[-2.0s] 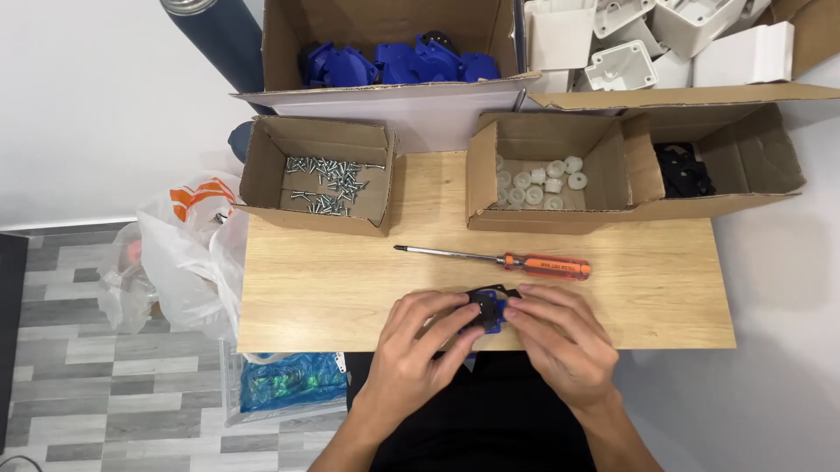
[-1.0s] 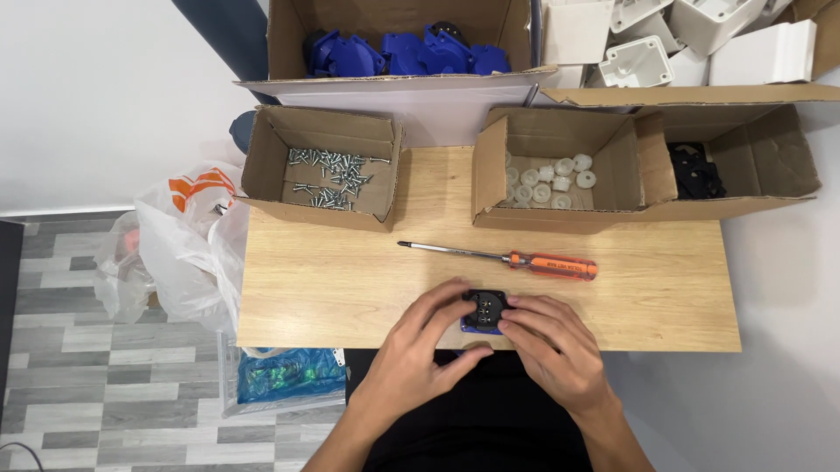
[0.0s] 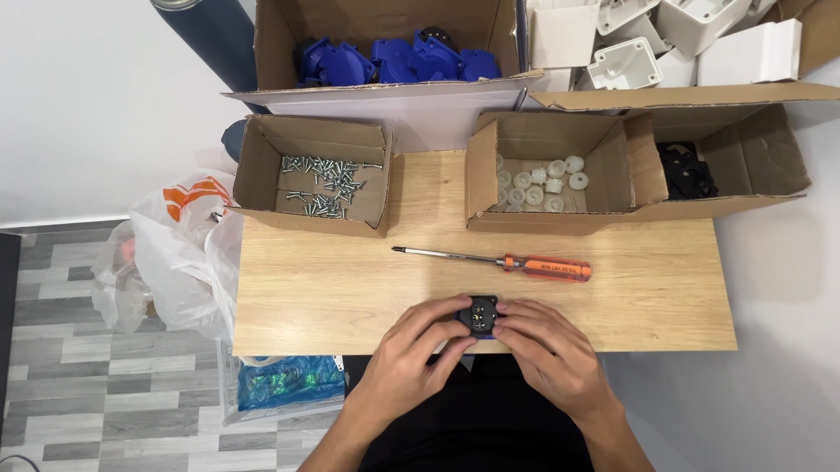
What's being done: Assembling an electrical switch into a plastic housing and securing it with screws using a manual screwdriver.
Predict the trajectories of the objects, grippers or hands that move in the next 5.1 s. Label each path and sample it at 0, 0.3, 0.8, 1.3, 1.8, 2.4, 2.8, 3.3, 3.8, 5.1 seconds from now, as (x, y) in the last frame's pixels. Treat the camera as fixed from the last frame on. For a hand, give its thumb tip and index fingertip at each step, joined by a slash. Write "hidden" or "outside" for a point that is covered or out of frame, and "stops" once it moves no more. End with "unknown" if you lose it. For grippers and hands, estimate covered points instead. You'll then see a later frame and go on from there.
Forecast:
blue socket with black terminal back: (480, 317) (479, 318) (481, 320) (483, 317) (485, 320) (485, 339) (477, 337) (444, 298) (436, 289) (467, 314)
black square gasket: (483, 305) (481, 306) (482, 308) (483, 307) (485, 311) (486, 331) (476, 328) (447, 289) (438, 279) hidden
white plastic housing: (562, 34) (562, 34) (562, 34) (562, 34) (562, 34) (562, 34) (562, 34) (562, 34) (564, 14) (473, 304)
left hand: (474, 340)/(466, 331) (463, 341)/(463, 335) (460, 342)/(459, 339) (472, 345)/(464, 339) (472, 337)/(471, 302) (469, 337)/(476, 330) (481, 379)/(485, 298) (469, 321)/(459, 274) (440, 314)/(445, 259) (499, 335)/(454, 287)
right hand: (505, 336)/(496, 332) (508, 336)/(498, 337) (512, 341)/(499, 338) (498, 346)/(498, 335) (507, 313)/(501, 298) (499, 329)/(500, 320) (499, 326)/(498, 321) (586, 82)/(595, 59) (561, 44)/(576, 20) (477, 321)/(487, 281)

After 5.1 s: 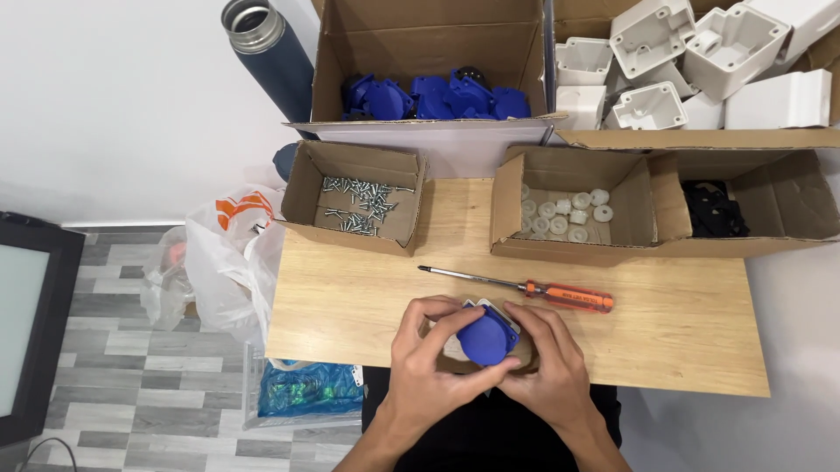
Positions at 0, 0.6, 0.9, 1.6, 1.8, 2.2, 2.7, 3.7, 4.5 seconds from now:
blue socket with black terminal back: (487, 337) (490, 331) (492, 332) (489, 331) (489, 333) (490, 332) (484, 326) (478, 321) (464, 332)
white plastic housing: (493, 328) (489, 338) (488, 339) (488, 337) (487, 339) (484, 342) (482, 329) (476, 329) (466, 336)
small translucent white plug: hidden hidden hidden hidden hidden hidden hidden (578, 185) (509, 327)
left hand: (517, 360)/(476, 310) (522, 354)/(486, 304) (526, 357)/(488, 303) (512, 368)/(491, 306) (500, 362)/(493, 311) (512, 374)/(493, 307) (456, 352)/(504, 321) (502, 343)/(485, 309) (483, 358)/(468, 325)
right hand: (496, 345)/(508, 307) (491, 344)/(508, 307) (494, 344)/(508, 308) (476, 356)/(508, 307) (474, 361)/(505, 312) (496, 386)/(501, 308) (541, 209)/(538, 195) (580, 203)/(570, 188) (512, 339)/(511, 322)

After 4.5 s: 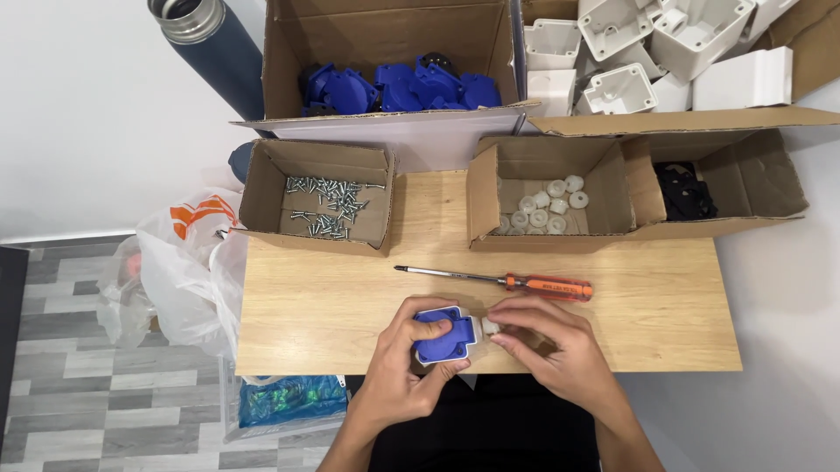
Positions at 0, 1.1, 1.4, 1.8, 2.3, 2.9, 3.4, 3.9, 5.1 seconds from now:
blue socket with black terminal back: (444, 334) (450, 367) (469, 388) (466, 384) (489, 377) (466, 332) (444, 343) (425, 338) (426, 319)
white plastic housing: (446, 338) (457, 357) (477, 366) (467, 381) (496, 351) (468, 334) (445, 344) (424, 337) (425, 321)
small translucent white plug: (490, 325) (489, 346) hidden hidden hidden (508, 322) (489, 339) hidden hidden
orange-handled screwdriver: (511, 282) (511, 282) (511, 282) (511, 282) (511, 282) (511, 282) (511, 282) (507, 283) (435, 206)
left hand: (465, 360)/(447, 327) (459, 378)/(455, 368) (468, 391)/(484, 393) (481, 410)/(475, 383) (510, 389)/(514, 382) (493, 364)/(474, 320) (472, 376)/(448, 331) (440, 356)/(428, 329) (448, 341)/(432, 304)
right hand: (493, 336)/(490, 320) (490, 353)/(494, 339) (508, 344)/(509, 364) (509, 380)/(500, 352) (511, 321)/(511, 354) (514, 336)/(507, 312) (496, 349)/(484, 336) (504, 322)/(503, 310) (456, 211)/(468, 194)

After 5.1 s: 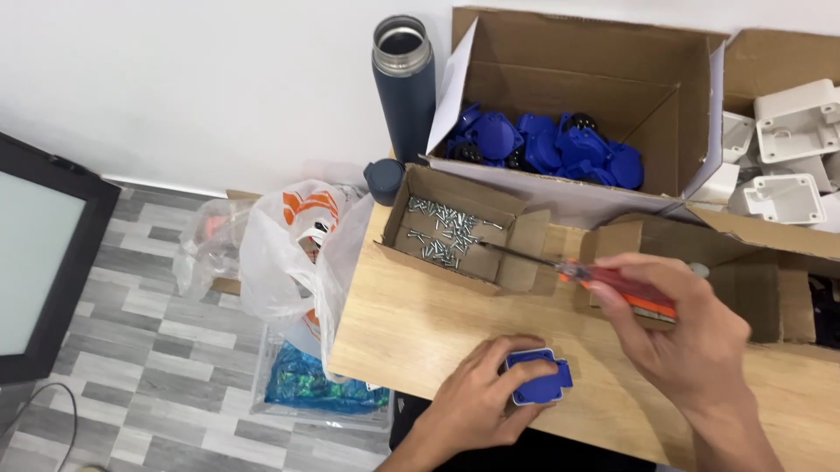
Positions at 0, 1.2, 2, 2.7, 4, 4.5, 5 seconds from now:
blue socket with black terminal back: (537, 378) (542, 381) (542, 381) (542, 381) (542, 380) (572, 368) (576, 368)
white plastic housing: (535, 379) (541, 384) (541, 384) (541, 384) (540, 384) (567, 375) (569, 376)
orange-handled screwdriver: (570, 271) (651, 309) (665, 353) (661, 415) (774, 426) (772, 396) (762, 403)
small silver screw: hidden hidden (473, 295) (501, 351) (544, 354) (627, 371) (658, 389)
left hand: (553, 404)/(549, 365) (504, 273)/(493, 239) (477, 304)/(481, 288) (502, 355)/(503, 348) (547, 422)/(518, 354) (569, 398)/(596, 350) (614, 404)/(607, 347)
right hand: (596, 284)/(610, 270) (724, 334)/(758, 331) (740, 390)/(757, 374) (743, 455)/(765, 435) outside outside outside

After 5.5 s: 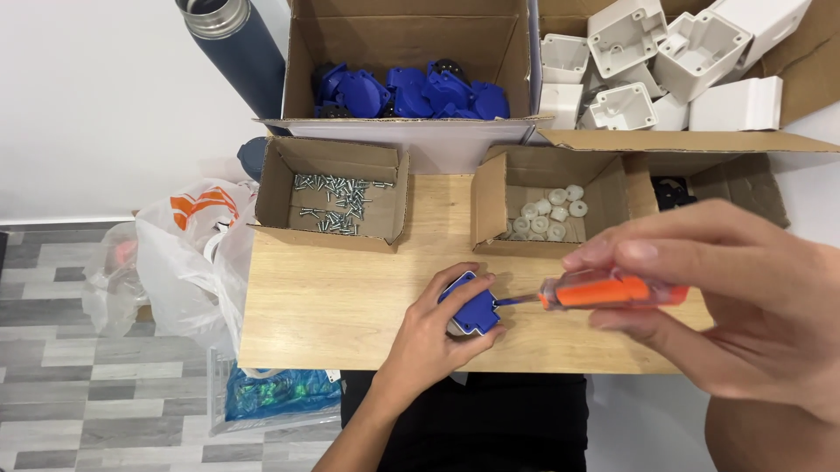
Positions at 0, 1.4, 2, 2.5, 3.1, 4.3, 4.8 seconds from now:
right hand: (605, 316)/(624, 244) (567, 325)/(621, 279) (578, 323)/(628, 267) (601, 320)/(630, 254) (620, 306)/(624, 277) (607, 308)/(612, 234) (592, 309)/(595, 242)

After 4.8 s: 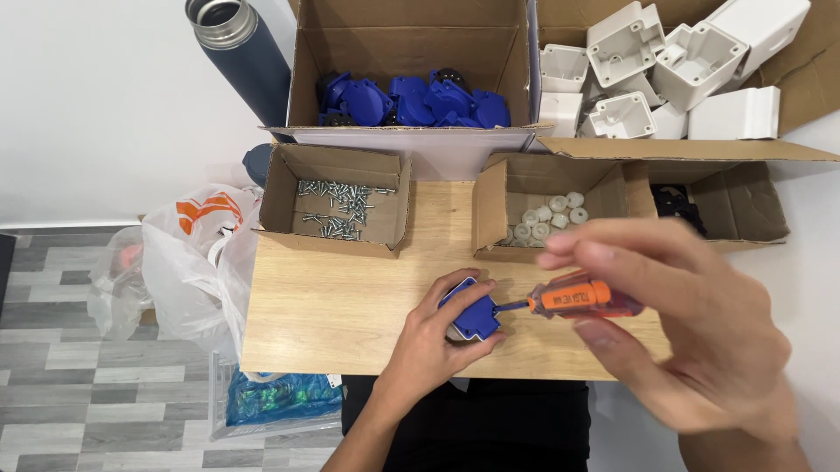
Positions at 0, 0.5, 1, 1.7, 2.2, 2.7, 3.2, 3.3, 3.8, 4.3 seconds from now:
orange-handled screwdriver: (538, 302) (537, 300) (532, 304) (535, 309) (530, 320) (532, 316) (531, 314) (530, 311) (529, 320) (543, 305)
right hand: (587, 314)/(589, 248) (540, 317)/(593, 257) (539, 320)/(582, 271) (550, 335)/(599, 260) (592, 341)/(558, 271) (552, 340)/(552, 288) (537, 354)/(564, 279) (541, 345)/(560, 277) (566, 338)/(565, 303) (558, 323)/(577, 286)

